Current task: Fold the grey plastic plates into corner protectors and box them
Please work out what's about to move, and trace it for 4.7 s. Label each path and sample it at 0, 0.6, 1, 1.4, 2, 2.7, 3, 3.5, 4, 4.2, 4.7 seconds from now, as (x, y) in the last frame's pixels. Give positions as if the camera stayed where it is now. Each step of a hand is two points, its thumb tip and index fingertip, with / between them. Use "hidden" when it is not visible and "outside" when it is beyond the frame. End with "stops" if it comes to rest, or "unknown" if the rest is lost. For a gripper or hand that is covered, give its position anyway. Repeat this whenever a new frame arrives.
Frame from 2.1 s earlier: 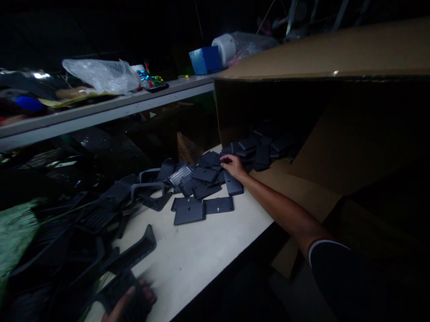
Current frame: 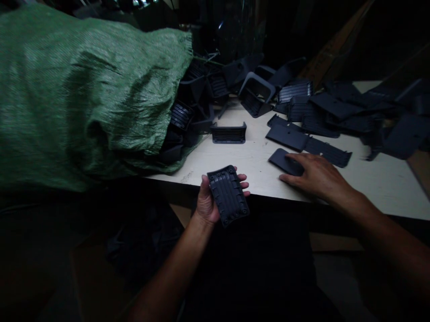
grey ribbed plastic bracket: (228, 195) (226, 178) (221, 171) (217, 172) (221, 175) (220, 170) (231, 172) (232, 188) (238, 186) (244, 186) (233, 186)
grey plastic cover plate: (288, 163) (250, 185) (241, 183) (239, 182) (242, 182) (240, 186) (247, 187) (239, 204) (248, 201) (256, 206) (260, 203)
left hand: (204, 174)/(235, 169) (219, 173)/(239, 165) (222, 174)/(241, 166) (221, 176)/(238, 167) (216, 172)/(238, 164) (226, 177)/(240, 163) (239, 190)/(249, 162) (227, 161)/(230, 172) (249, 167)/(244, 178) (264, 188)/(242, 196) (252, 164)/(241, 183)
right hand: (284, 174)/(288, 156) (247, 201)/(249, 170) (237, 202)/(239, 173) (237, 201)/(236, 173) (237, 201)/(238, 174) (240, 192)/(244, 167) (243, 183)/(238, 174) (234, 211)/(237, 183) (240, 210)/(244, 203) (241, 209)/(244, 200) (266, 182)/(267, 195)

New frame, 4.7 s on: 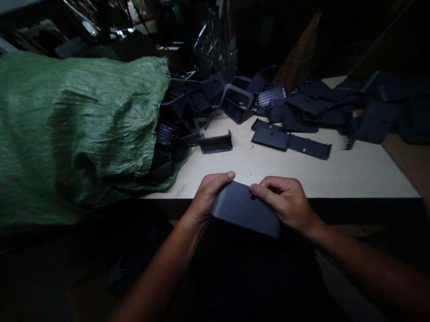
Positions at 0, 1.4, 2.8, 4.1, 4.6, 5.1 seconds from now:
grey ribbed plastic bracket: (220, 197) (225, 185) (191, 162) hidden hidden hidden
grey plastic cover plate: (247, 209) (230, 203) (213, 184) hidden hidden hidden
left hand: (234, 173)/(227, 192) (226, 169)/(229, 169) (199, 168)/(210, 160) unknown
right hand: (250, 188)/(253, 200) (235, 202)/(228, 193) (226, 177)/(219, 169) unknown

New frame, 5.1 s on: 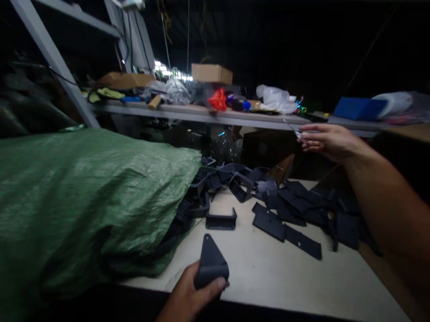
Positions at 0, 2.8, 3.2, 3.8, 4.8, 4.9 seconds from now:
grey ribbed plastic bracket: hidden hidden (205, 257) (235, 249) (238, 280) (235, 279)
grey plastic cover plate: hidden hidden (207, 290) (240, 277) (246, 296) (243, 294)
black smartphone: (293, 129) (318, 116) (309, 120) hidden hidden hidden
right hand: (302, 135)/(299, 131) (284, 101)/(287, 103) (254, 193)/(251, 187) (249, 264)/(238, 258) (238, 311)/(242, 276) (235, 311)/(240, 275)

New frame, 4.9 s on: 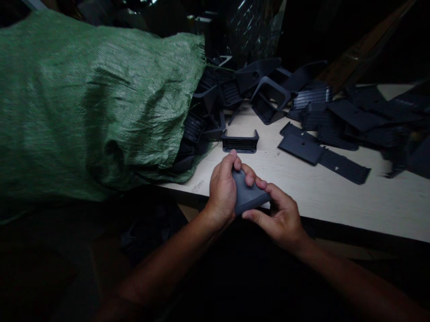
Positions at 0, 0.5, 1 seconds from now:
grey ribbed plastic bracket: (245, 192) (242, 190) (236, 178)
right hand: (243, 215)/(252, 189) (254, 203)/(249, 189) (267, 190)/(267, 207)

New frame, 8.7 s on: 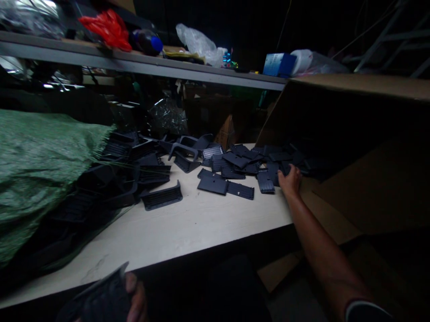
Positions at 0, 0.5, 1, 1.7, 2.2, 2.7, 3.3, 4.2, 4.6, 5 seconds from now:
grey ribbed plastic bracket: hidden hidden (163, 304) (158, 275) (139, 270) (124, 271) (136, 274) (140, 286) (124, 312) (135, 289)
grey plastic cover plate: (285, 168) (286, 172) (258, 187) (203, 214) (158, 263) (148, 271) (153, 289) (157, 295) (160, 304) (173, 289)
right hand: (279, 171)/(288, 165) (284, 168)/(287, 168) (259, 195)/(257, 186) (204, 228)/(202, 210) (156, 292)/(153, 255) (149, 298)/(150, 257) (140, 289)/(144, 271) (143, 315)/(154, 297) (163, 273)/(168, 278) (157, 259)/(174, 269)

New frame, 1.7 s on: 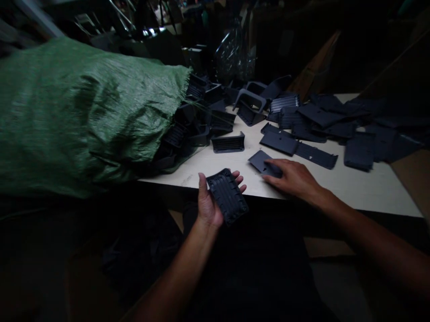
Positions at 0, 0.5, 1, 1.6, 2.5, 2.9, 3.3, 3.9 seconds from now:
grey ribbed plastic bracket: (227, 196) (215, 188) (206, 183) (213, 189) (218, 196) (210, 206) (216, 197) (212, 183)
grey plastic cover plate: (265, 165) (229, 188) (223, 189) (226, 203) (231, 207) (233, 213) (242, 209) (227, 179)
left hand: (200, 172)/(228, 171) (200, 169)/(226, 168) (205, 172)/(226, 170) (208, 172)/(218, 174) (227, 187)/(225, 193) (224, 185)/(215, 200) (226, 192)/(222, 204) (213, 181)/(210, 192)
right hand: (264, 177)/(264, 161) (227, 205)/(225, 181) (224, 206)/(224, 181) (220, 198)/(219, 189) (222, 214)/(227, 207) (236, 195)/(238, 200) (231, 183)/(242, 196) (236, 180)/(227, 187)

